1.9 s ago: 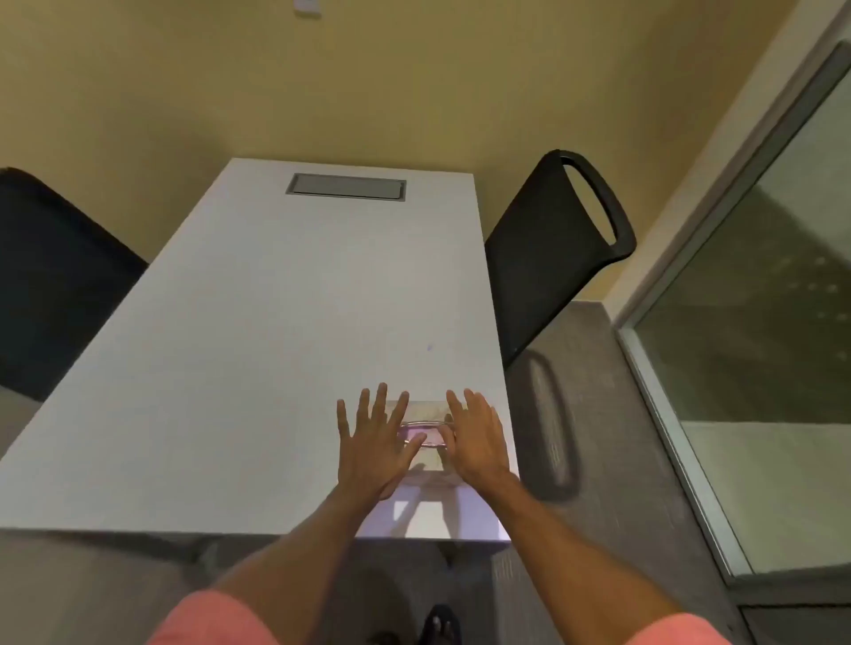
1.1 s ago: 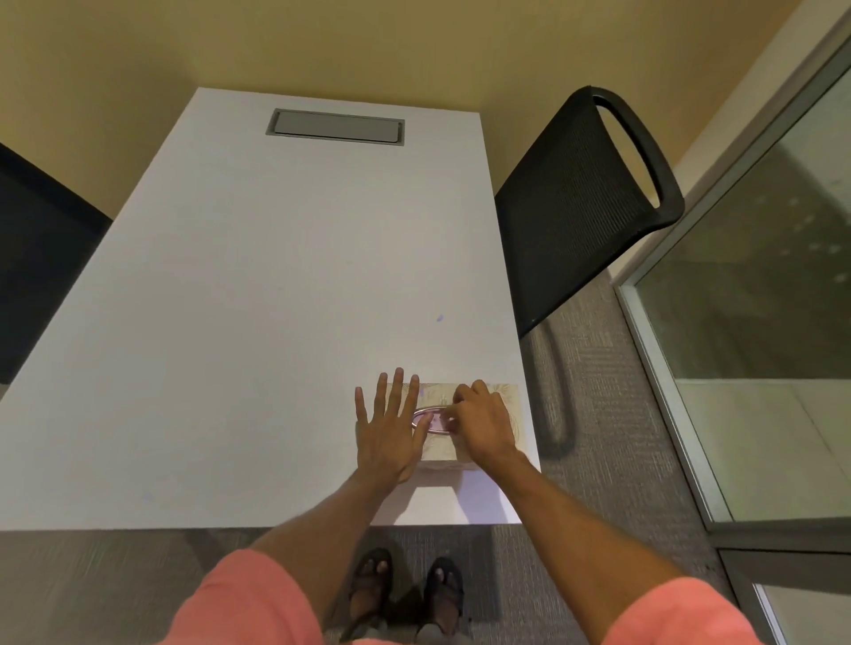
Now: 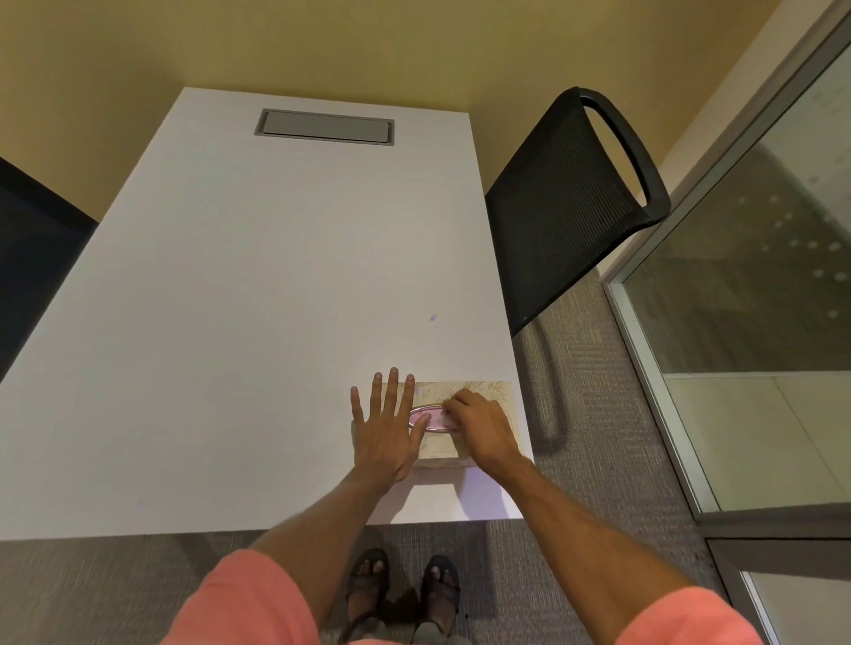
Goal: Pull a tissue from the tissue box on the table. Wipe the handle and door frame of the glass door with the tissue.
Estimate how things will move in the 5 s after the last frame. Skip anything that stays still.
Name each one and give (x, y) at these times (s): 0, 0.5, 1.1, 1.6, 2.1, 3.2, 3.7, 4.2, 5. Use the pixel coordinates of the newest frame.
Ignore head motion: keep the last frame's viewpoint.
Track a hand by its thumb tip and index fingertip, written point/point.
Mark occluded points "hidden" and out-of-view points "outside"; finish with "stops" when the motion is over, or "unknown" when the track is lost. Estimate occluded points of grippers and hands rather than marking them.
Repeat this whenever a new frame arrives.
white tissue: hidden (454, 384) (576, 407) (775, 513) outside outside outside outside outside
left hand: (423, 416)/(404, 379) (425, 418)/(406, 382) (575, 399)/(579, 394) (768, 495)/(779, 491) outside outside outside outside outside
right hand: (451, 412)/(446, 411) (473, 373)/(467, 377) (608, 410)/(604, 403) (800, 533)/(785, 510) outside outside outside outside outside

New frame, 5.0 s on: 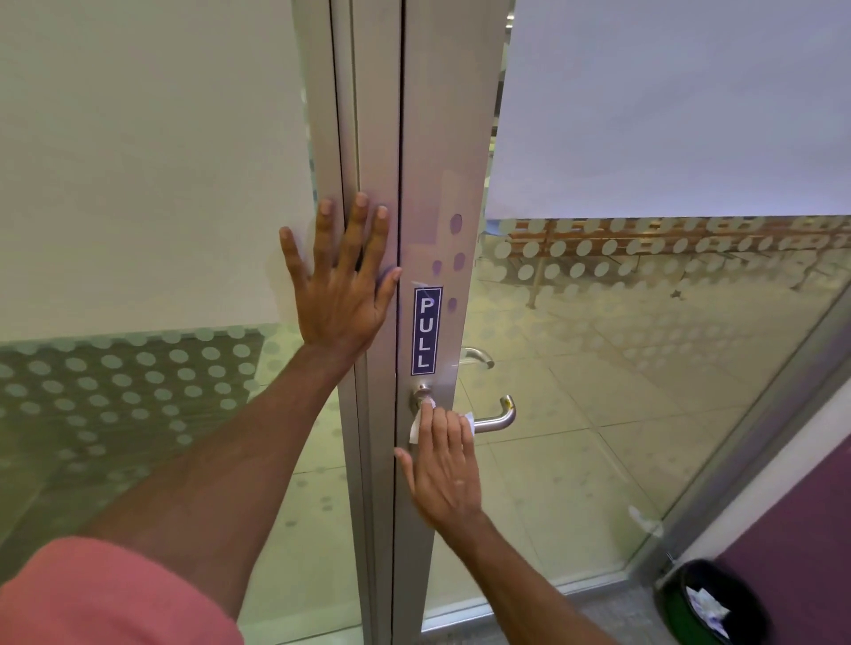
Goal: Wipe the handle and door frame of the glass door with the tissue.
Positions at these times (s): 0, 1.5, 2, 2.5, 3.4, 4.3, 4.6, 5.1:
white tissue: (439, 426) (485, 423) (433, 423) (506, 414) (502, 413) (498, 422) (490, 424) (512, 418)
right hand: (406, 448)/(435, 409) (526, 421)/(493, 403) (471, 422)/(438, 409) (541, 402)/(508, 396) (510, 404)/(500, 396) (454, 429)/(456, 428) (428, 422)/(445, 434) (463, 423)/(470, 428)

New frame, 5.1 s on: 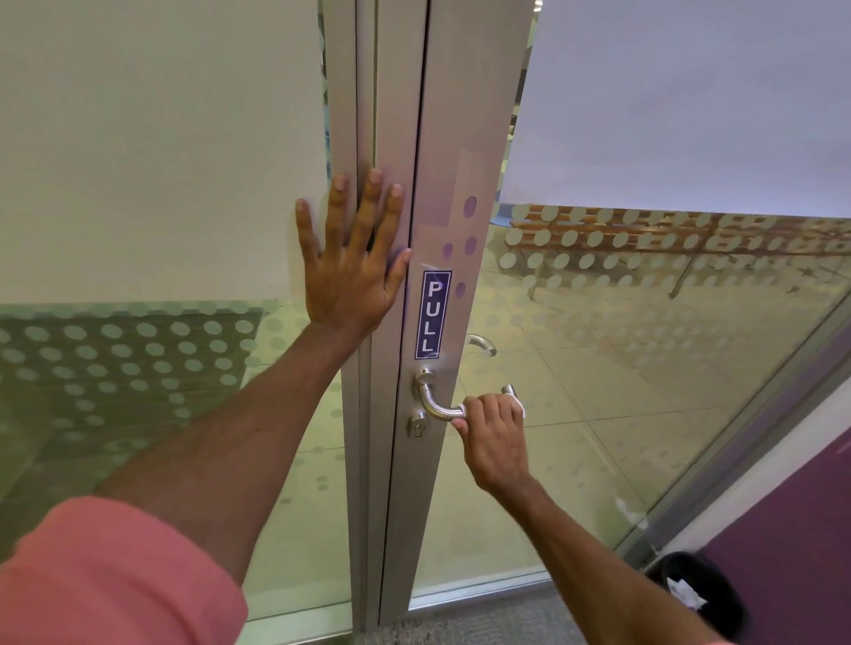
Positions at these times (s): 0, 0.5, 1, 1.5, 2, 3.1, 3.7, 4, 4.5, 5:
white tissue: (513, 406) (432, 402) (413, 379) (415, 378) (414, 378) (431, 397) (422, 396) (432, 397) (499, 399) (427, 509)
left hand: (408, 246)/(387, 185) (409, 246)/(387, 185) (408, 247)/(388, 186) (410, 246)/(390, 187) (408, 245)/(390, 186) (408, 247)/(388, 187) (409, 246)/(389, 187) (408, 247)/(388, 187) (403, 245)/(385, 187) (421, 502)/(435, 507)
right hand: (465, 409)/(471, 414) (442, 430)/(438, 394) (413, 376)/(408, 369) (411, 389)/(419, 374) (414, 394)/(418, 373) (438, 418)/(433, 415) (426, 412)/(422, 391) (442, 426)/(424, 401) (509, 428)/(481, 402) (430, 538)/(427, 506)

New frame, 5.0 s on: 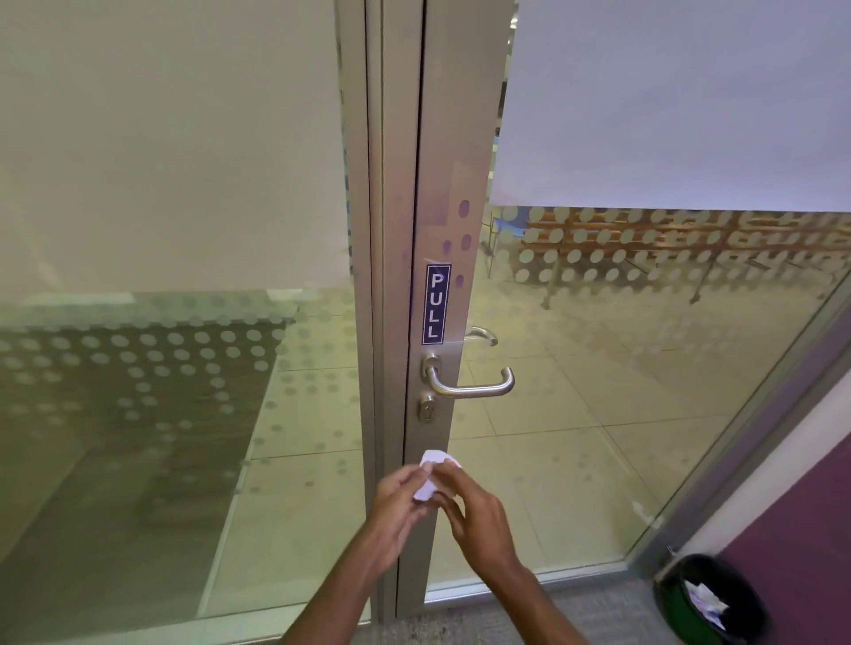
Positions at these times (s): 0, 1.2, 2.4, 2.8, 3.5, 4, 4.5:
white tissue: (432, 473) (440, 452) (452, 218) (470, 241) (462, 243) (434, 298) (431, 324)
left hand: (427, 468)/(440, 475) (407, 442)/(401, 431) (418, 220)/(402, 163) stops
right hand: (434, 498)/(432, 470) (441, 446)/(438, 437) (413, 261)/(447, 207) (428, 280)/(465, 229) (428, 281)/(460, 222) (427, 341)/(433, 284) (439, 358)/(424, 315)

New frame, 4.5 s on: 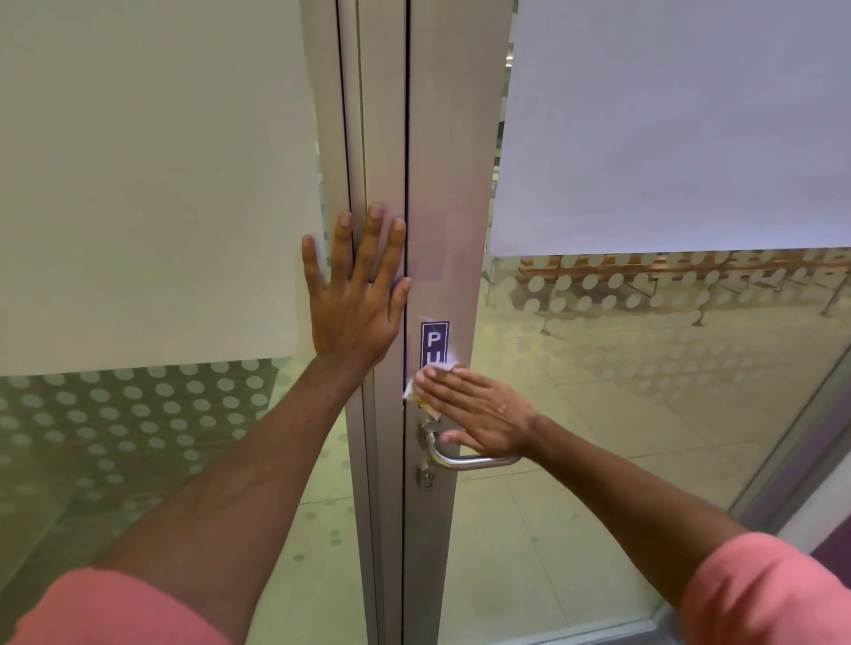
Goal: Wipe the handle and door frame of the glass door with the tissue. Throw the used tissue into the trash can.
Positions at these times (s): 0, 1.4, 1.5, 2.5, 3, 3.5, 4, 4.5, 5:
white tissue: (428, 386) (439, 246) (435, 299) (429, 391) (431, 330) (424, 483) outside outside outside
left hand: (408, 276)/(390, 222) (404, 275)/(389, 219) (403, 275)/(387, 218) (404, 275)/(389, 219) (404, 275)/(390, 219) (404, 418)/(381, 382) outside outside outside
right hand: (439, 424)/(420, 375) (443, 298)/(427, 254) (446, 342)/(423, 299) (465, 395)/(422, 389) (469, 361)/(420, 341) (459, 509)/(416, 474) outside outside outside

